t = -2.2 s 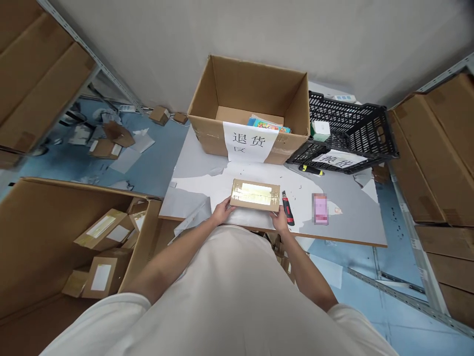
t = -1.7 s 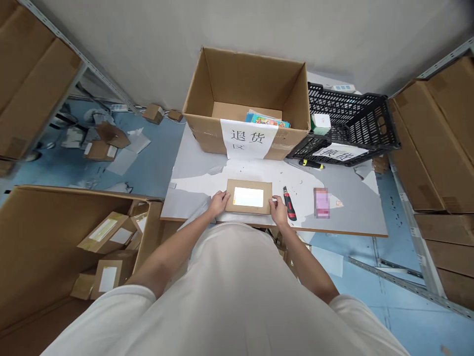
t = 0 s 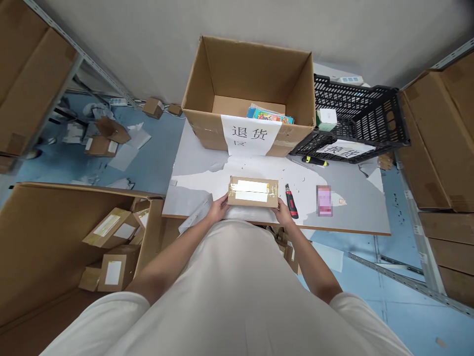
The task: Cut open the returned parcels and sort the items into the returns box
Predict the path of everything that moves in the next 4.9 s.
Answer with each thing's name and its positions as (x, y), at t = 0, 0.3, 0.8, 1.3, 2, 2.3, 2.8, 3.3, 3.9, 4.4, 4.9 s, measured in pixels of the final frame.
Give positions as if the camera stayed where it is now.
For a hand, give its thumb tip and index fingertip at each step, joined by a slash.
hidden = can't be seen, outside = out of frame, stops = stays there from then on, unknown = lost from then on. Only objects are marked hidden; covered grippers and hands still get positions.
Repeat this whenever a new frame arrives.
red and black utility knife: (291, 202) (291, 202) (291, 202) (291, 202) (289, 195) (295, 192) (245, 188) (253, 187) (301, 197) (289, 197) (291, 196)
left hand: (233, 205)/(231, 193) (231, 195)/(232, 195) (227, 195)/(229, 192) (235, 212)/(234, 201) (232, 184)/(232, 188) (233, 195)/(230, 186) (241, 206)/(246, 195) (240, 207)/(246, 196) (246, 205)/(247, 193) (255, 202)/(250, 177) (255, 199)/(250, 176)
right hand: (271, 209)/(271, 198) (276, 198)/(273, 199) (278, 198)/(273, 197) (269, 212)/(269, 204) (284, 197)/(285, 193) (296, 201)/(299, 191) (254, 192)/(242, 185) (267, 190)/(250, 186) (309, 205)/(303, 194) (294, 202)/(292, 191) (296, 204)/(291, 192)

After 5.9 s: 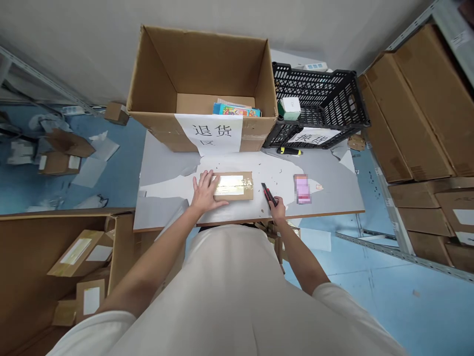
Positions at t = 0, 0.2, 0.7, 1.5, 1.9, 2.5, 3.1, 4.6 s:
small cardboard parcel: (229, 186) (228, 186) (227, 185) (228, 186) (227, 187) (222, 193) stops
red and black utility knife: (269, 197) (269, 198) (270, 200) (269, 197) (265, 188) (246, 173) (248, 215) (261, 199)
left hand: (228, 203)/(219, 177) (222, 202)/(209, 179) (218, 202)/(206, 184) (212, 185)/(205, 170) (210, 186)/(206, 178) (210, 213)/(209, 214) (220, 174)/(221, 165) (219, 209)/(217, 179)
right hand: (271, 201)/(273, 198) (271, 201)/(272, 199) (294, 197)/(302, 194) (268, 205)/(273, 197) (258, 197)/(259, 193) (240, 180)/(241, 176) (241, 220)/(243, 218) (260, 207)/(261, 194)

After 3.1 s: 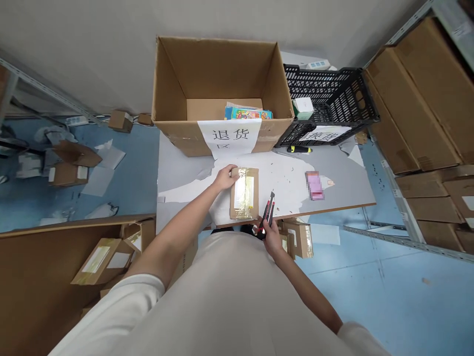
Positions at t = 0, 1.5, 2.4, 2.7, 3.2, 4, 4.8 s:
red and black utility knife: (268, 214) (279, 197) (272, 195) (273, 187) (275, 197) (275, 183) (238, 188)
left hand: (239, 175)/(238, 166) (240, 209)/(237, 180) (229, 209)/(218, 195) (223, 198)/(223, 196) (229, 215)/(222, 201) (231, 200)/(224, 191) (237, 205)/(243, 199)
right hand: (265, 218)/(265, 216) (281, 204)/(279, 192) (272, 200)/(270, 200) (272, 194)/(272, 193) (273, 202)/(272, 200) (273, 189)/(273, 187) (247, 194)/(233, 188)

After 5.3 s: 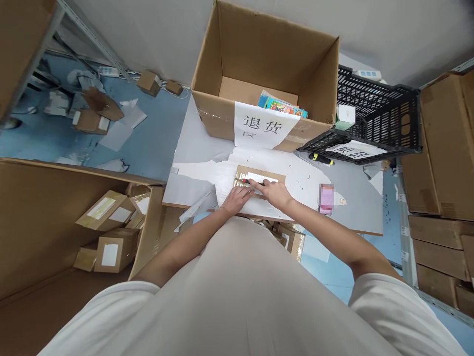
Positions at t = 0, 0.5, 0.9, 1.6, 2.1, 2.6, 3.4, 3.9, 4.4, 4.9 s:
red and black utility knife: (252, 183) (280, 188) (309, 203) (302, 200) (300, 200) (296, 217) (284, 181) (278, 210) (293, 184) (289, 198)
left hand: (246, 196)/(254, 192) (244, 197)/(253, 192) (246, 197)/(255, 193) (254, 199)/(254, 170) (255, 198)/(253, 171) (255, 198)/(252, 171) (245, 201)/(245, 188) (253, 169)/(251, 152) (236, 188)/(225, 185) (248, 199)/(248, 172)
right hand: (266, 189)/(249, 179) (294, 195)/(276, 186) (314, 211)/(307, 197) (298, 204)/(298, 194) (295, 203)/(295, 193) (295, 224)/(291, 213) (281, 183)/(276, 180) (275, 211)/(271, 209) (286, 186)/(284, 186) (286, 202)/(286, 192)

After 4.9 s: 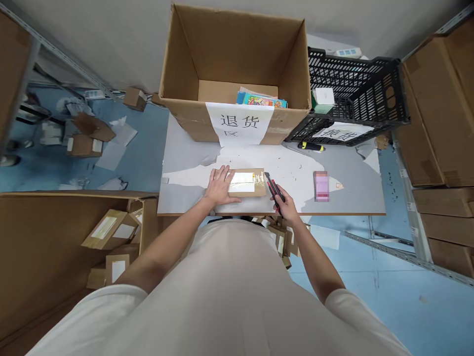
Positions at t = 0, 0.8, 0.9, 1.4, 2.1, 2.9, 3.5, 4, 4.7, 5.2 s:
small cardboard parcel: (240, 183) (242, 183) (241, 183) (239, 185) (239, 187) (236, 190) (234, 188) (237, 184) (233, 168) (224, 171)
red and black utility knife: (275, 191) (280, 198) (281, 200) (284, 185) (281, 192) stops
white wrapping sheet: hidden hidden hidden hidden (240, 185) (240, 185) (233, 183) (233, 179) (253, 167) (258, 148)
left hand: (239, 198)/(235, 171) (239, 199)/(235, 171) (239, 200)/(235, 171) (237, 201)/(235, 182) (233, 215)/(236, 210) (230, 205)/(218, 181) (227, 204)/(213, 175) (229, 202)/(214, 174) (231, 186)/(208, 160) (208, 177)/(212, 163)
right hand: (276, 196)/(277, 185) (283, 208)/(278, 195) (285, 210)/(280, 198) (282, 193)/(287, 184) (257, 164)/(258, 157) (260, 196)/(259, 186) (238, 195)/(239, 181) (240, 177)/(241, 170) (280, 178)/(274, 166) (252, 175)/(251, 149)

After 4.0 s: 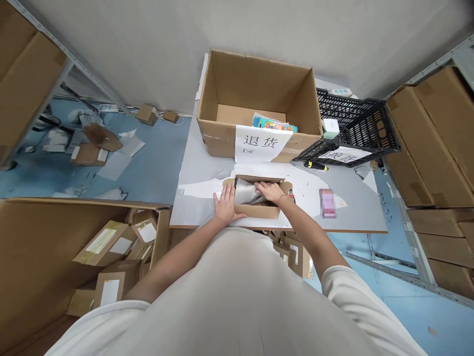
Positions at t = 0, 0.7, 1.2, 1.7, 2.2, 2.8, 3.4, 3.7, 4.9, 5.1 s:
small cardboard parcel: (257, 197) (256, 182) (254, 183) (250, 186) stops
blue children's book: hidden (263, 179) (264, 182) (156, 207) (196, 176) (267, 169) (288, 182) (273, 173) (264, 169) (272, 169)
white wrapping sheet: (249, 193) (279, 182) (291, 166) (202, 197) (196, 218) (197, 195) stops
left hand: (246, 214)/(233, 187) (251, 199)/(230, 174) (249, 187)/(244, 176) (159, 224)/(146, 210) (185, 213)/(184, 204) (228, 191)/(226, 180) (258, 202)/(262, 202) (247, 192)/(261, 189) (242, 197)/(253, 191) (242, 198)/(243, 193)
right hand: (257, 191)/(256, 185) (305, 192)/(298, 181) (292, 187)/(282, 166) (194, 186)/(199, 149) (213, 166)/(216, 161) (294, 155)/(289, 150) (303, 160)/(290, 142) (300, 151)/(292, 150) (295, 148)/(283, 149) (298, 141)/(288, 144)

